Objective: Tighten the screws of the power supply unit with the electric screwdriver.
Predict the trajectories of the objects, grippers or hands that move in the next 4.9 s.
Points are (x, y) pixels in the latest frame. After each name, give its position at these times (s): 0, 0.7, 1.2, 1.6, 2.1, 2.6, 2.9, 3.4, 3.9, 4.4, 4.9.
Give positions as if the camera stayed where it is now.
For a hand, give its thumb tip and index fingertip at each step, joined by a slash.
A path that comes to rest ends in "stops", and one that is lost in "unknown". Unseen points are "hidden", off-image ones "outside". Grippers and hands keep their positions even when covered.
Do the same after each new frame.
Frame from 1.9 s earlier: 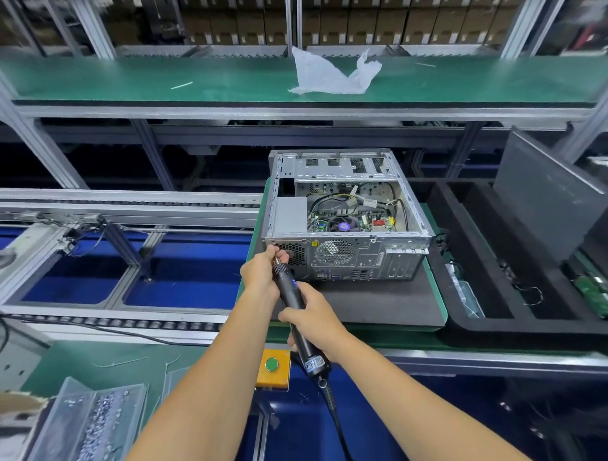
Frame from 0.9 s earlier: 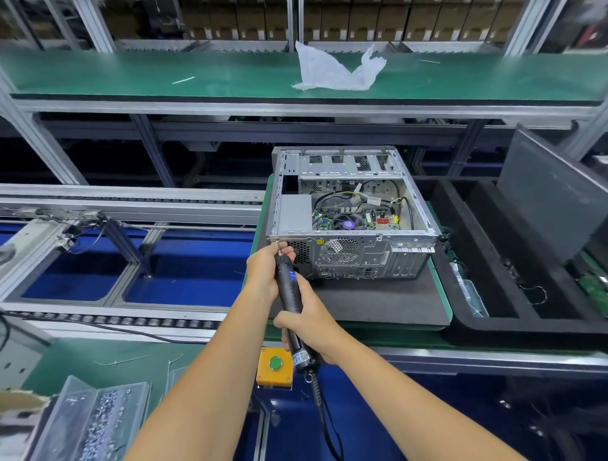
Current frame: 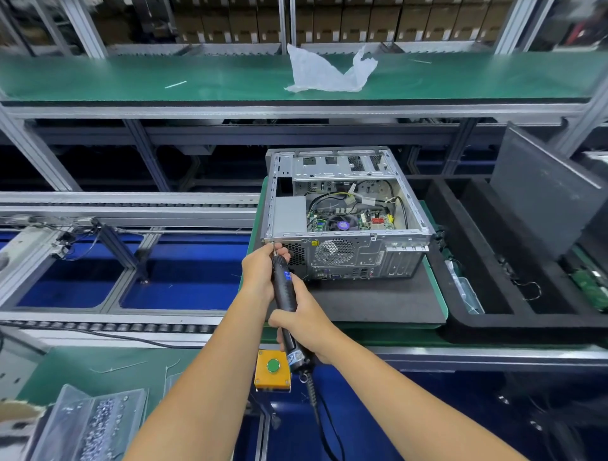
left hand: (275, 246)/(280, 247) (276, 247)/(280, 247) (274, 241)/(282, 247) (277, 248)/(280, 248) (277, 246)/(279, 247) (278, 246)/(278, 247) (276, 245)/(278, 246) (274, 244)/(276, 247) (255, 250)/(262, 255) (268, 267)/(273, 260) (272, 263)/(276, 259)
right hand: (268, 320)/(271, 278) (268, 317)/(273, 277) (272, 315)/(274, 282) (267, 318)/(274, 276) (260, 319)/(273, 279) (261, 315)/(273, 281) (267, 305)/(274, 291) (275, 323)/(279, 305) (287, 315)/(260, 287) (317, 331)/(281, 291) (322, 328)/(284, 290)

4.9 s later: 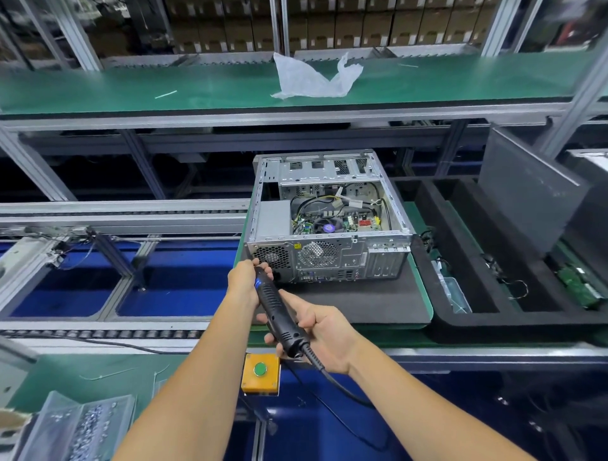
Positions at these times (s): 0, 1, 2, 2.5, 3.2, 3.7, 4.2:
left hand: (255, 267)/(258, 263) (259, 255)/(265, 249) (260, 254)/(261, 249) (260, 249)/(262, 251) stops
right hand: (296, 330)/(261, 293) (254, 331)/(262, 313) (245, 328)/(258, 313) (245, 325)/(260, 312) (251, 318)/(257, 297) (276, 324)/(248, 323) (283, 342)/(252, 322)

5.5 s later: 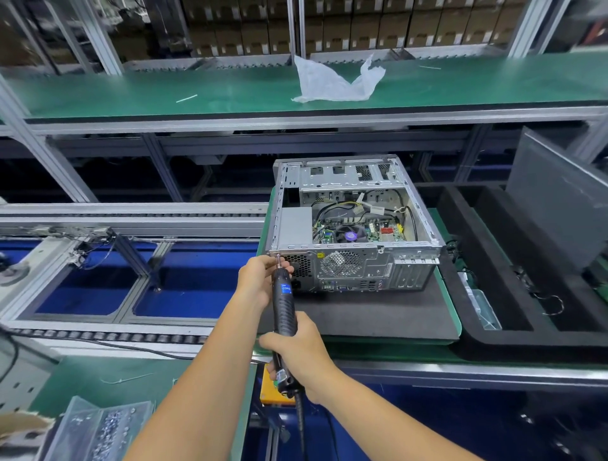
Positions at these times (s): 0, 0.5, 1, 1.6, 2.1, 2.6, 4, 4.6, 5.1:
black electric screwdriver: (285, 327) (284, 328) (283, 327) (301, 298) (308, 290) (311, 264) (519, 274) stops
left hand: (279, 261)/(284, 260) (280, 258)/(285, 260) (280, 258)/(286, 259) (283, 218)/(291, 220) (300, 201)/(299, 204) (294, 203)/(292, 215) (477, 283)/(473, 284) (479, 288)/(476, 295) (475, 285)/(474, 291)
right hand: (261, 342)/(275, 326) (250, 334)/(269, 323) (259, 337)/(270, 324) (278, 302)/(290, 294) (296, 296)/(304, 289) (297, 261)/(307, 259) (507, 276)/(513, 272) (505, 276)/(507, 275) (507, 273)/(508, 274)

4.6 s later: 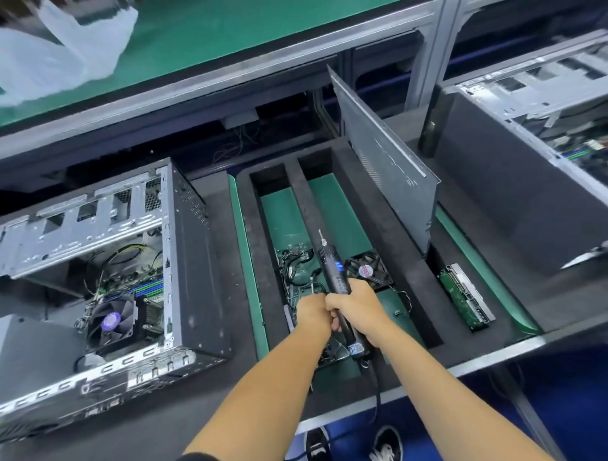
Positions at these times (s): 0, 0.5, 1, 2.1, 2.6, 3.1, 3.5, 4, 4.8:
left hand: (323, 308)/(323, 317) (317, 307)/(321, 310) (321, 312)/(330, 326) (319, 318)/(321, 313) (320, 319)/(326, 316) (320, 311)/(329, 318) (315, 301)/(316, 299) (315, 317)/(321, 314) (323, 320)/(331, 325)

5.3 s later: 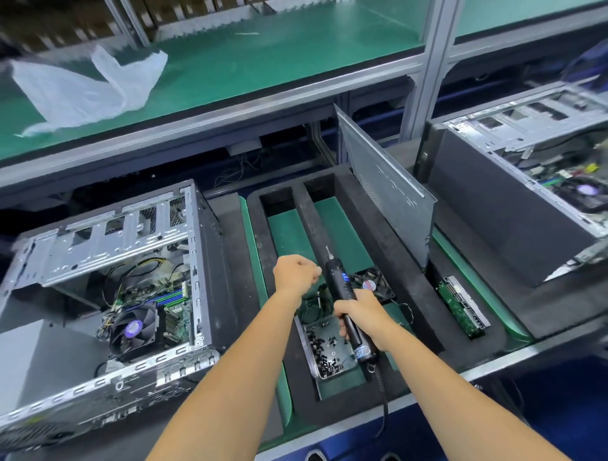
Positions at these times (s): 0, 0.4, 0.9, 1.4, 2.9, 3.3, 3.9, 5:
black electric screwdriver: (349, 308) (301, 287) (223, 351) outside outside outside outside outside
left hand: (314, 273)/(317, 273) (274, 201)/(273, 204) (179, 230)/(181, 238) (21, 397)/(0, 416) outside/(7, 453) (1, 458)/(9, 450) outside/(4, 456) (1, 448)/outside
right hand: (335, 312)/(339, 306) (280, 297)/(289, 282) (187, 374)/(195, 363) outside outside outside outside outside

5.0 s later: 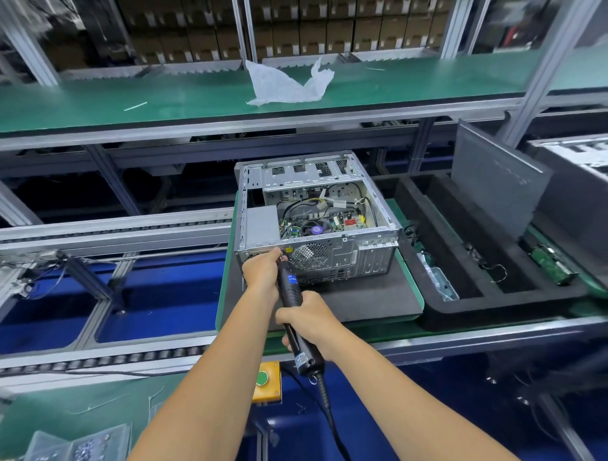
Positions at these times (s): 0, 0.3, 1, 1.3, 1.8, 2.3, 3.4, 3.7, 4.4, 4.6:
black electric screwdriver: (295, 316) (295, 317) (312, 320) (323, 315) (363, 267) (490, 237) (470, 251) stops
left hand: (282, 253)/(284, 253) (281, 252)/(283, 254) (281, 249)/(280, 254) (278, 249)/(281, 264) (334, 215)/(335, 237) (459, 199)/(462, 216) (434, 268)/(439, 274) (436, 266)/(440, 273) (432, 268)/(433, 270) (432, 269)/(434, 272)
right hand: (277, 319)/(285, 308) (277, 320)/(285, 308) (295, 324)/(302, 310) (305, 319)/(313, 305) (345, 269)/(351, 261) (477, 237)/(478, 232) (460, 251)/(466, 249) stops

